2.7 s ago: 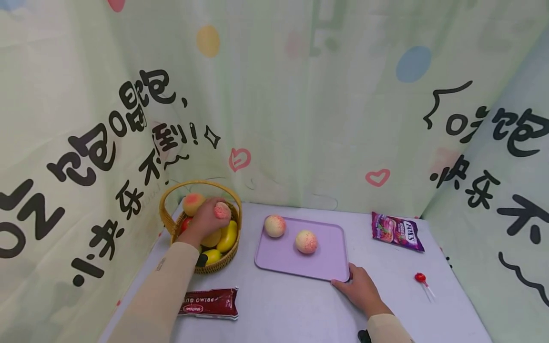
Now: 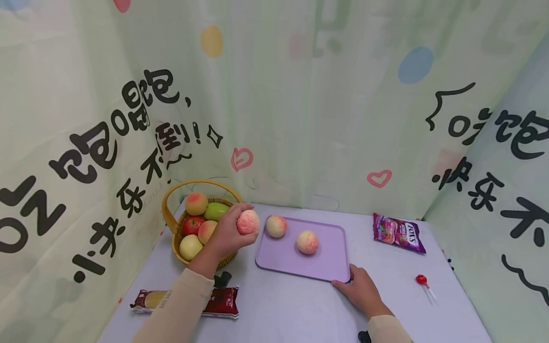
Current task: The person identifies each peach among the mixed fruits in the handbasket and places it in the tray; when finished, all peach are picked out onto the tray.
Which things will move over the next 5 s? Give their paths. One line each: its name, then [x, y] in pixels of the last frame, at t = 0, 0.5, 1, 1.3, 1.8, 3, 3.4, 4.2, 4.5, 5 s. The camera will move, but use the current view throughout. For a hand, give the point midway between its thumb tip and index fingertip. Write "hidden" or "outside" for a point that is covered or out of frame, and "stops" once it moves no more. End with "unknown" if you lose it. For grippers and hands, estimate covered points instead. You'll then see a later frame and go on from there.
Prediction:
pink speckled peach: [248, 223] [259, 233] [264, 241] [267, 245] [271, 250] stops
left hand: [263, 219] [274, 230] [279, 238] [281, 243] [285, 248] [285, 247] [287, 247] [291, 248] [282, 235] [261, 222]

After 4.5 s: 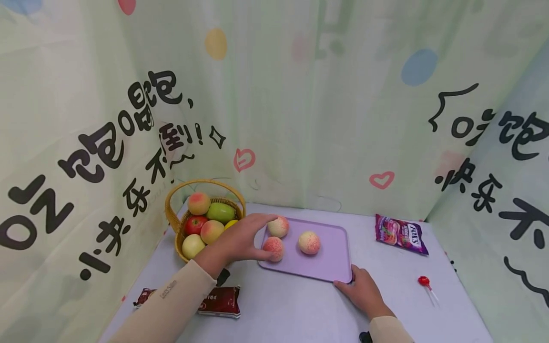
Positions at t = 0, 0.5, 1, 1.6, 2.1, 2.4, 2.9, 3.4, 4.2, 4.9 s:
left hand: [284, 235] [264, 221] [244, 216] [233, 217] [231, 222] [230, 223] [231, 227] [230, 231] [229, 229] [222, 221]

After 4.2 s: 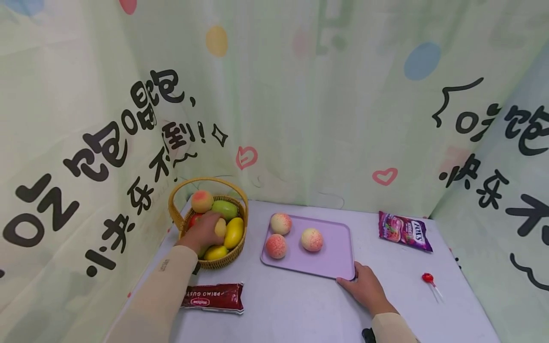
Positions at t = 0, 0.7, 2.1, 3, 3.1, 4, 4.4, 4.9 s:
yellow peach with red blush: [216, 228] [210, 221] [214, 216] [243, 223] [249, 226] [287, 243] [298, 247] [305, 248]
left hand: [232, 227] [225, 218] [230, 212] [259, 220] [265, 223] [302, 242] [312, 245] [319, 246]

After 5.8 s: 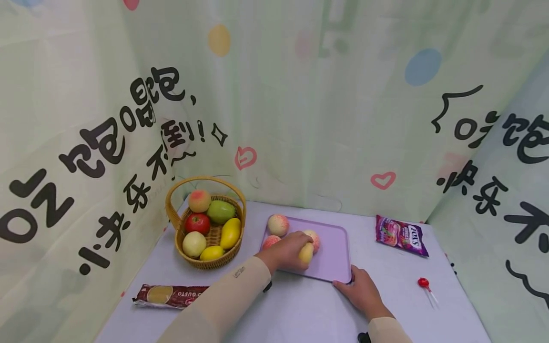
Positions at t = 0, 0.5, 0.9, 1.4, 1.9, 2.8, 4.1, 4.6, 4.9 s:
left hand: [316, 253] [310, 258] [310, 259] [308, 257] [294, 234] [257, 204] [216, 184] [216, 191] [217, 194]

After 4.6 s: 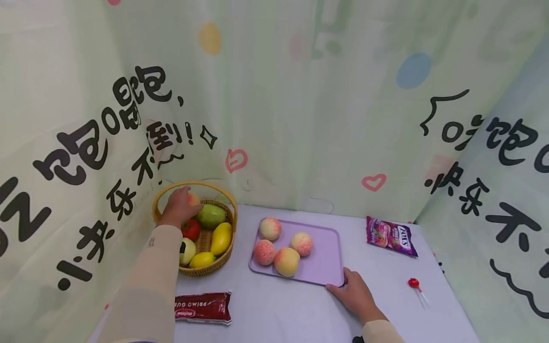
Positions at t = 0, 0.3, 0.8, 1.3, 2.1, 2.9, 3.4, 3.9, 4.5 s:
yellow peach with red blush: [190, 202] [192, 202] [192, 203] [192, 204] [194, 206] [199, 211] [191, 218] [184, 223] [198, 223]
left hand: [205, 195] [206, 198] [206, 199] [205, 201] [208, 203] [214, 207] [205, 212] [198, 216] [214, 217]

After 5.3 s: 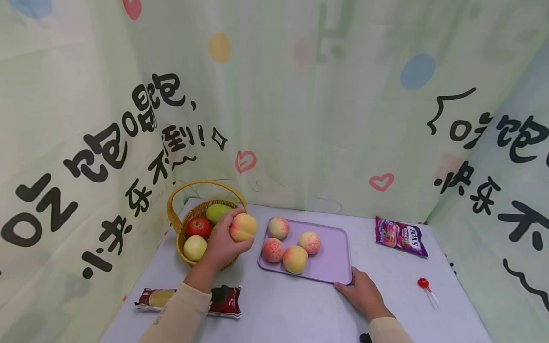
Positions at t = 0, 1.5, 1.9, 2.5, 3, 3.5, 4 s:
yellow peach with red blush: [243, 228] [315, 243] [324, 246] [328, 248] [328, 256] [327, 260] [326, 263]
left hand: [257, 223] [328, 240] [336, 243] [340, 246] [339, 254] [339, 257] [336, 264]

